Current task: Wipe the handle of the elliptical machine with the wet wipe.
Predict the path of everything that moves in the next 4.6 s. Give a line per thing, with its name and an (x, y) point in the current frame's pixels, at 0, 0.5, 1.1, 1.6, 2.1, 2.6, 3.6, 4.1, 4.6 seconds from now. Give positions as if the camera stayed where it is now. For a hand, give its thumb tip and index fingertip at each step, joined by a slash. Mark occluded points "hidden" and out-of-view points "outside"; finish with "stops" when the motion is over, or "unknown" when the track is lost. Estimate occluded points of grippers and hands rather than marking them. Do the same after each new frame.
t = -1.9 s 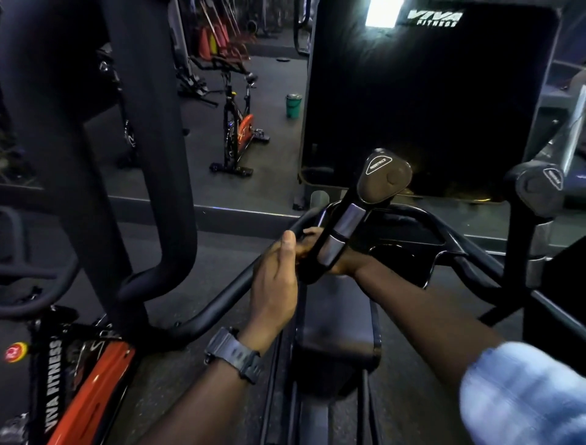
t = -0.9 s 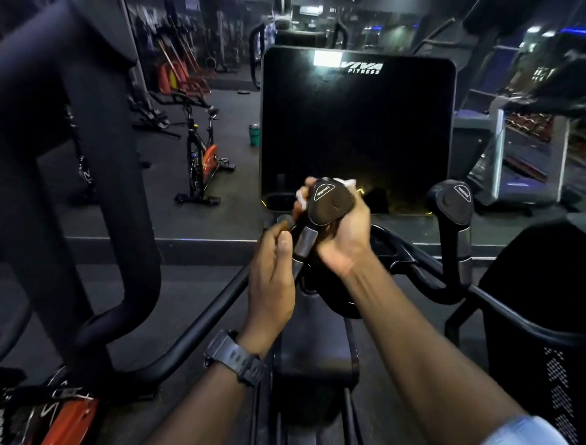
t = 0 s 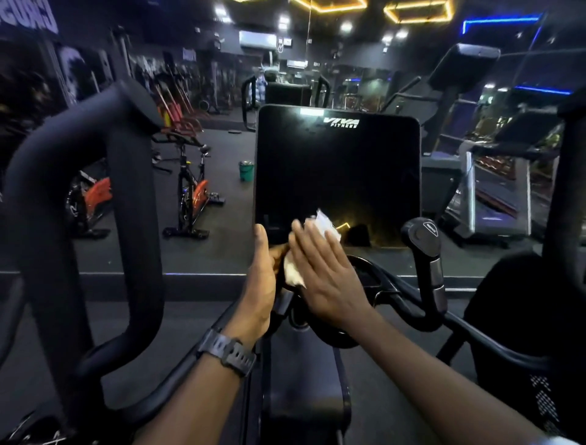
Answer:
white wet wipe: (312, 244) (297, 232) (314, 237) (298, 234) (319, 230) (345, 239) (357, 219) (345, 235) (389, 228)
left hand: (261, 225)/(310, 240) (264, 232)/(309, 249) (262, 230)/(307, 244) (269, 223)/(314, 247) (268, 213)/(313, 230) (280, 211)/(323, 228) (308, 228)/(307, 211) (315, 229)/(309, 211) (336, 252)/(335, 242)
right hand: (295, 273)/(297, 232) (293, 235)/(300, 197) (297, 273)/(289, 235) (295, 233)/(307, 195) (287, 245)/(297, 209) (350, 226)/(341, 218) (332, 239)/(351, 217) (357, 239)/(348, 231) (383, 229)/(397, 231)

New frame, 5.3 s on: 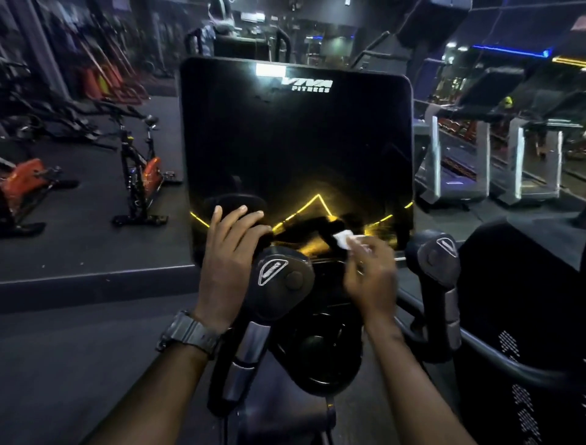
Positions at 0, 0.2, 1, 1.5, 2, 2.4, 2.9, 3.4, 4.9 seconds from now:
white wet wipe: (344, 239) (274, 245) (191, 228) (224, 246) (186, 209) (211, 237) (182, 138) (217, 177) (309, 210)
left hand: (267, 240)/(263, 224) (240, 242)/(238, 221) (155, 221)/(179, 208) (151, 179)/(182, 183) (98, 177)/(167, 176) (104, 148)/(169, 150) (106, 134)/(177, 140) (144, 144)/(182, 146) (298, 202)/(295, 163)
right hand: (354, 252)/(347, 233) (285, 274)/(284, 255) (209, 239)/(195, 231) (238, 270)/(220, 228) (217, 254)/(192, 223) (236, 276)/(212, 249) (212, 183)/(191, 148) (244, 213)/(232, 181) (300, 259)/(304, 226)

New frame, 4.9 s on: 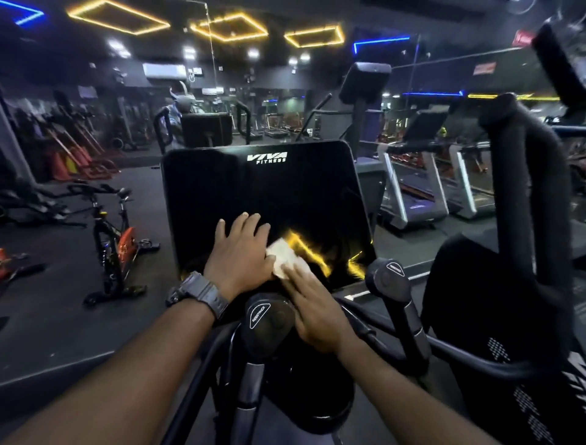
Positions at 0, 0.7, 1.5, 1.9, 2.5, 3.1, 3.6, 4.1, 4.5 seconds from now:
white wet wipe: (285, 258) (342, 209) (337, 168) (337, 143) (183, 142) (313, 132) (354, 173) (380, 252) (350, 233)
left hand: (274, 253)/(266, 221) (296, 258)/(292, 231) (271, 209)/(271, 183) (263, 194)/(260, 177) (197, 184)/(193, 167) (271, 181)/(260, 157) (339, 197)/(331, 177) (345, 204)/(343, 188) (345, 205)/(346, 186)
right hand: (284, 303)/(282, 273) (312, 232)/(333, 217) (312, 166)/(333, 165) (310, 149)/(331, 140) (200, 198)/(188, 180) (300, 168)/(305, 137) (341, 204)/(343, 181) (374, 264)/(374, 245) (383, 242)/(361, 251)

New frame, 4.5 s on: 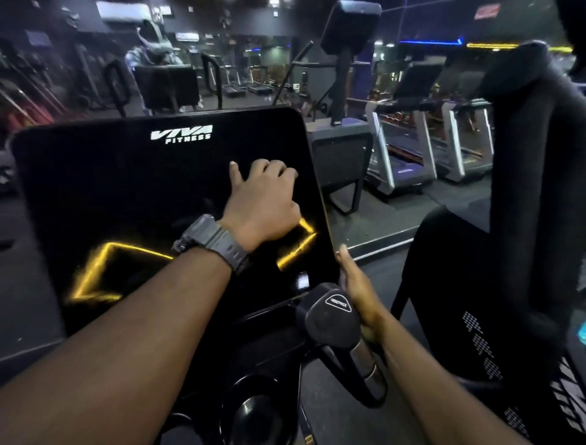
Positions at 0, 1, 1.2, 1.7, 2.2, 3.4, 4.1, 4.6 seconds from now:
white wet wipe: (300, 232) (180, 167) (182, 125) (75, 307) (125, 351) (68, 190) hidden hidden
left hand: (290, 198)/(296, 171) (150, 200)/(150, 176) (81, 240)/(80, 210) (33, 346)/(42, 310) (53, 363)/(78, 340) outside unknown
right hand: (341, 243)/(314, 253) (205, 220)/(188, 182) (198, 179)/(185, 138) (110, 326)/(85, 304) (168, 395)/(151, 358) (57, 215)/(50, 177) unknown

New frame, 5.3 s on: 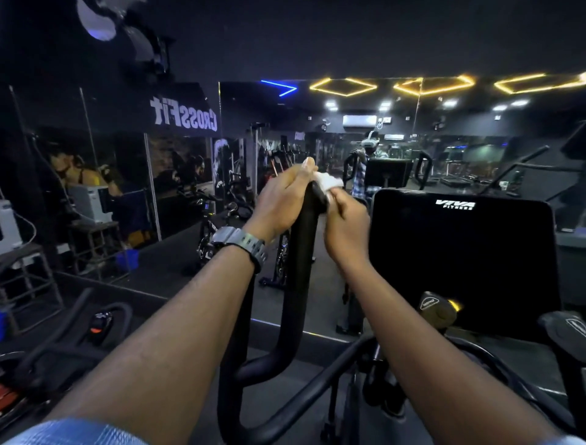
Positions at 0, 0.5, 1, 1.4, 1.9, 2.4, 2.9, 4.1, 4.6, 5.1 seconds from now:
white wet wipe: (325, 181) (317, 175) (310, 179) (299, 179) (275, 255) (275, 303) (320, 233) hidden (272, 323) (284, 311)
left hand: (313, 158)/(321, 180) (310, 162)/(319, 181) (306, 159)/(314, 178) (306, 173)/(314, 181) (268, 174)/(288, 198) (280, 191)/(287, 205) (301, 201)/(288, 205) (259, 307)/(281, 294) (220, 354)/(248, 342) (192, 367)/(223, 357)
right hand: (330, 196)/(317, 200) (308, 196)/(303, 186) (299, 210)/(295, 199) (297, 208)/(294, 201) (291, 266)/(275, 258) (294, 314)/(279, 304) (300, 238)/(312, 221) (298, 314)/(303, 287) (275, 377)/(269, 337) (236, 390)/(259, 356)

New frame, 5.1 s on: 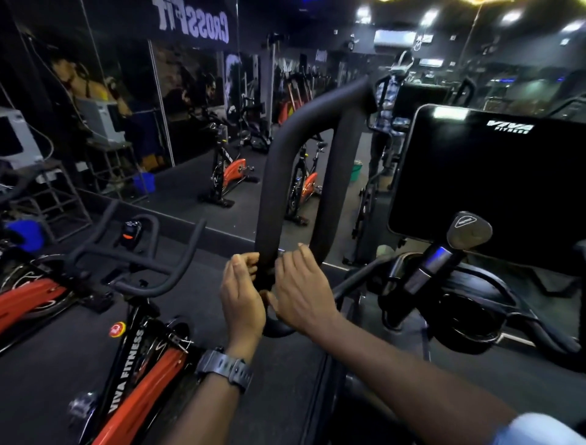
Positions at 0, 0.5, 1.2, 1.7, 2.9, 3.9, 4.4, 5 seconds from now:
white wet wipe: (317, 219) (332, 207) (285, 261) (284, 288) hidden (274, 228) (269, 236) (261, 210)
left hand: (233, 256)/(258, 254) (242, 256)/(263, 248) (243, 260)/(263, 251) (231, 248)/(261, 251) (241, 192)/(268, 191) (243, 189)/(267, 190) (238, 195)/(266, 191) (228, 207)/(266, 209)
right hand: (268, 284)/(288, 259) (327, 238)/(336, 209) (271, 267)/(278, 261) (274, 305)/(287, 278) (289, 186)/(294, 170) (277, 238)/(282, 207) (275, 244)/(274, 240) (273, 210)/(279, 207)

